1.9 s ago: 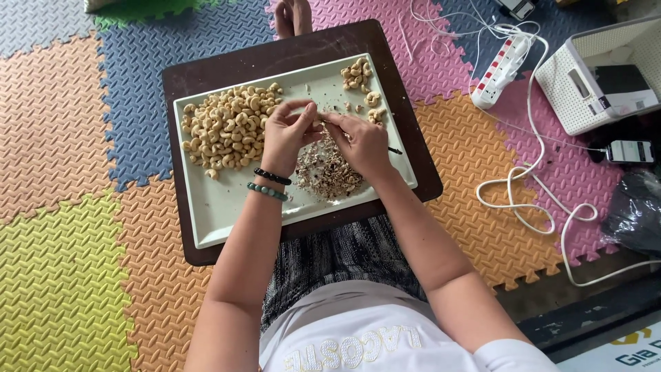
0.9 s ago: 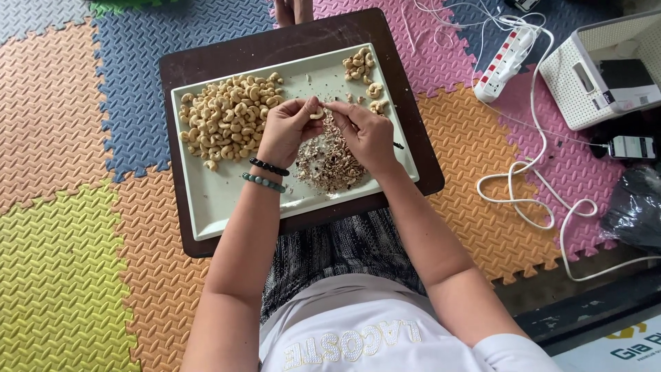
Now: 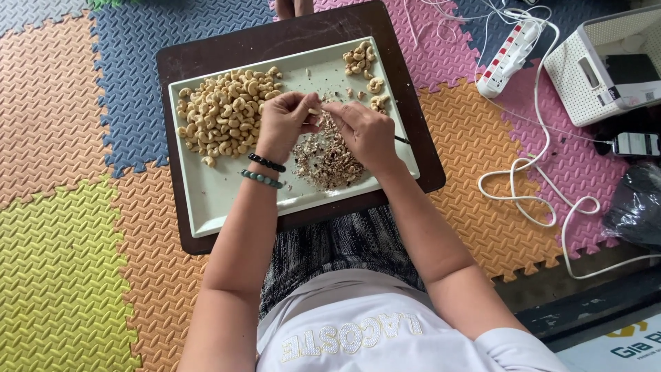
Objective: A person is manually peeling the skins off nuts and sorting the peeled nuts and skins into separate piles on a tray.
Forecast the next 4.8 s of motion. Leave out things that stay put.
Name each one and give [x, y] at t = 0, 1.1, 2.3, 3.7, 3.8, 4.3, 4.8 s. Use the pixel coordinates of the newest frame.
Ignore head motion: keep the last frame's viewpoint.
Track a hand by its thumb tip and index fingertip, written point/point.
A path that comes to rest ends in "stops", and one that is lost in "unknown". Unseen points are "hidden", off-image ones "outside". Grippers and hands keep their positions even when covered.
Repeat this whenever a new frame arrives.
small black-handled peeling knife: [366, 123] [381, 120] [365, 122] [361, 123] [360, 123] [365, 125] [366, 124]
cashew nut: [314, 111] [335, 84] [321, 105] [320, 97] [323, 98] [324, 103] [325, 103]
left hand: [313, 92]/[315, 102] [329, 81]/[330, 72] [312, 96]/[319, 98] [315, 95]/[315, 85] [318, 99]/[317, 89] [318, 100]/[318, 97] [323, 106]/[320, 95]
right hand: [333, 113]/[326, 107] [363, 104]/[359, 90] [334, 108]/[327, 102] [338, 104]/[335, 89] [336, 104]/[334, 91] [338, 108]/[332, 98] [336, 109]/[330, 99]

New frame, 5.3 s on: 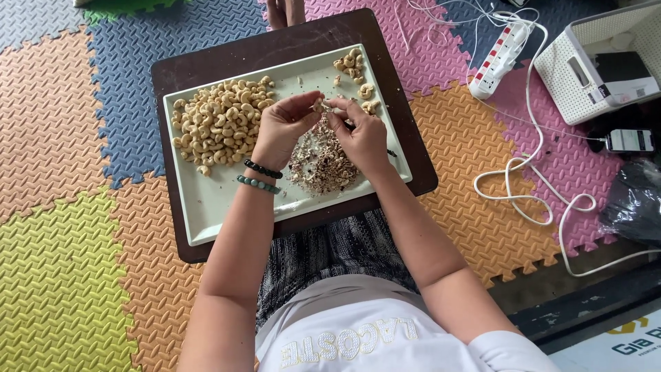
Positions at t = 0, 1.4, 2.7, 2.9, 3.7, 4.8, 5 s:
left hand: [322, 115]/[315, 90] [318, 110]/[312, 95] [313, 109]/[311, 95] stops

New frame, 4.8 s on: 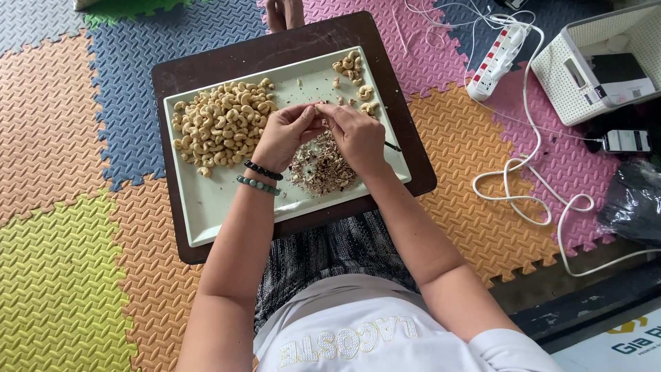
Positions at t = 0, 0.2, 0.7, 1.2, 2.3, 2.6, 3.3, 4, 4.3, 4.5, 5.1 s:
small black-handled peeling knife: [358, 128] [356, 127] [354, 130] [360, 129] [375, 121] [370, 116] [360, 124] [359, 124] [358, 125] [360, 121] [378, 104]
small cashew piece: hidden hidden hidden hidden hidden [337, 99] [331, 116] [328, 118] [327, 119] [318, 109] hidden
left hand: [310, 108]/[317, 104] [312, 109]/[314, 97] [313, 109]/[314, 94] [317, 113]/[313, 99] [335, 92]/[331, 88] [336, 102]/[330, 100] [323, 122]/[325, 114] [321, 123]/[323, 112] [321, 123]/[326, 111] [313, 112]/[321, 103] [275, 92]/[271, 84]
right hand: [327, 115]/[322, 110] [332, 108]/[327, 101] [326, 116]/[325, 105] [334, 107]/[330, 99] [363, 102]/[362, 90] [348, 99]/[361, 73] [330, 119]/[338, 88] [328, 120]/[338, 91] [329, 120]/[334, 93] [336, 109]/[340, 83] [368, 93]/[383, 66]

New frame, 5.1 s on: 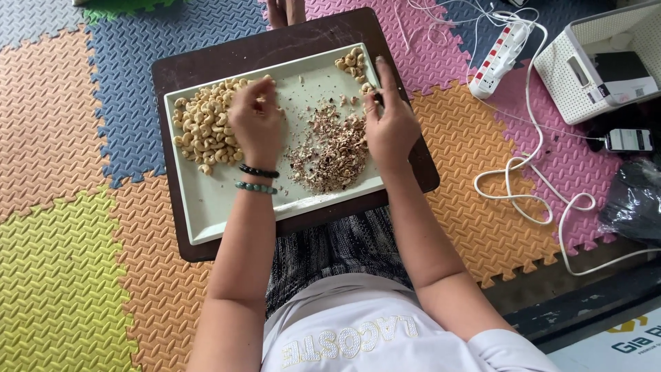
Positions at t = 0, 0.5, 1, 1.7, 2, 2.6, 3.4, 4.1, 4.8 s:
small black-handled peeling knife: [380, 101] [365, 115] [366, 115] [358, 127] [356, 128] [356, 129] [354, 124] [354, 126] [360, 123]
left hand: [275, 88]/[272, 80] [311, 103]/[314, 94] [313, 103]/[315, 88] [311, 100]/[313, 91] [311, 100]/[314, 92] [313, 101]/[316, 96] [311, 101]/[313, 92] [317, 109]/[317, 95] [312, 105]/[318, 106]
right hand: [370, 90]/[386, 63] [348, 117]/[353, 81] [346, 98]/[345, 77] [326, 115]/[321, 107] [328, 115]/[323, 107] [325, 117]/[321, 107] [334, 106]/[330, 94] [327, 112]/[323, 95] [330, 114]/[322, 101]

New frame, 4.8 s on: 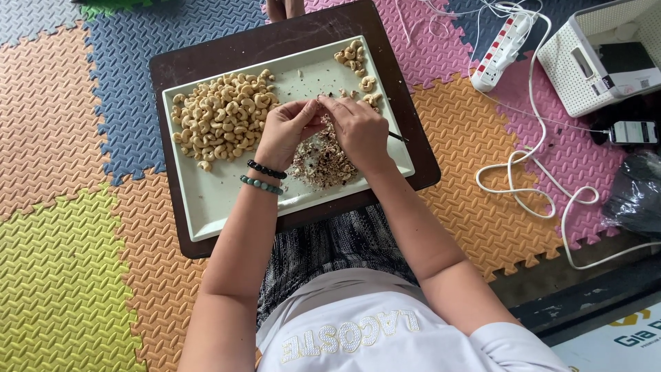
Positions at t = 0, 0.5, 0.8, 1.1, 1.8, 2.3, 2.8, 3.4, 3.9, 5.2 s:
left hand: [313, 101]/[318, 102] [314, 102]/[315, 87] stops

